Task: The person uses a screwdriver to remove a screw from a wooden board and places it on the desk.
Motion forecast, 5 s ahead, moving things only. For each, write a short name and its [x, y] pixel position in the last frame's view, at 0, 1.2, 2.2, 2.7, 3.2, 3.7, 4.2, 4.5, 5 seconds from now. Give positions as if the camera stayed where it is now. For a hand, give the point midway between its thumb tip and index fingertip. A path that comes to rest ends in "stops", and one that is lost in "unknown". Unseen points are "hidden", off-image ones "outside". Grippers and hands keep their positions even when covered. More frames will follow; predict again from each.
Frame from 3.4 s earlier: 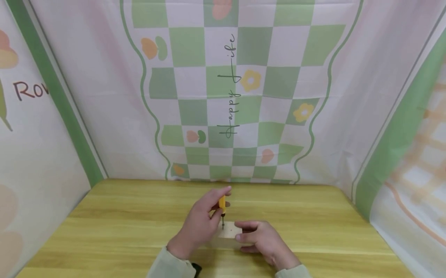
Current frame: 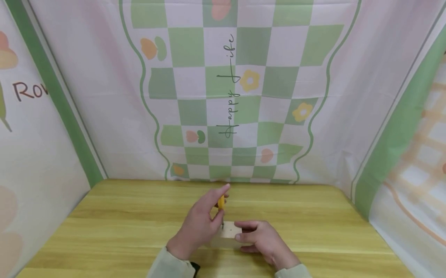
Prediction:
yellow-handled screwdriver: [222, 207] [224, 207] [223, 207] [223, 206] [223, 206] [222, 206] [223, 207] [222, 205] [194, 218]
left hand: [237, 198] [237, 198] [237, 198] [237, 198] [236, 198] [237, 198] [236, 198] [234, 196] [207, 201]

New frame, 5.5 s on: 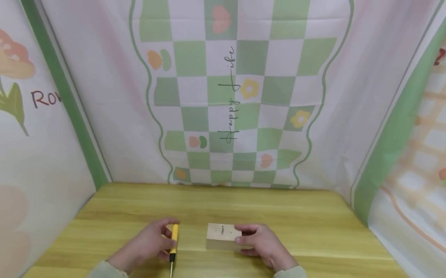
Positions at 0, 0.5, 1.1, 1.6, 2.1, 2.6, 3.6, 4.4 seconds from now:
left hand: [188, 233] [190, 241] [188, 235] [213, 226] [222, 230] stops
right hand: [244, 233] [244, 233] [244, 233] [244, 233] [243, 233] [244, 234] [235, 224] [228, 228]

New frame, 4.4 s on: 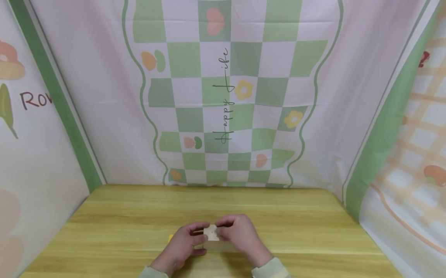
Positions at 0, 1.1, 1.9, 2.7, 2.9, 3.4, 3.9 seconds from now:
small metal screw: [218, 229] [218, 230] [218, 229] [236, 221] [251, 217] [276, 234] [276, 240]
right hand: [224, 228] [226, 229] [227, 226] [245, 214] [260, 212] [284, 230] [284, 235]

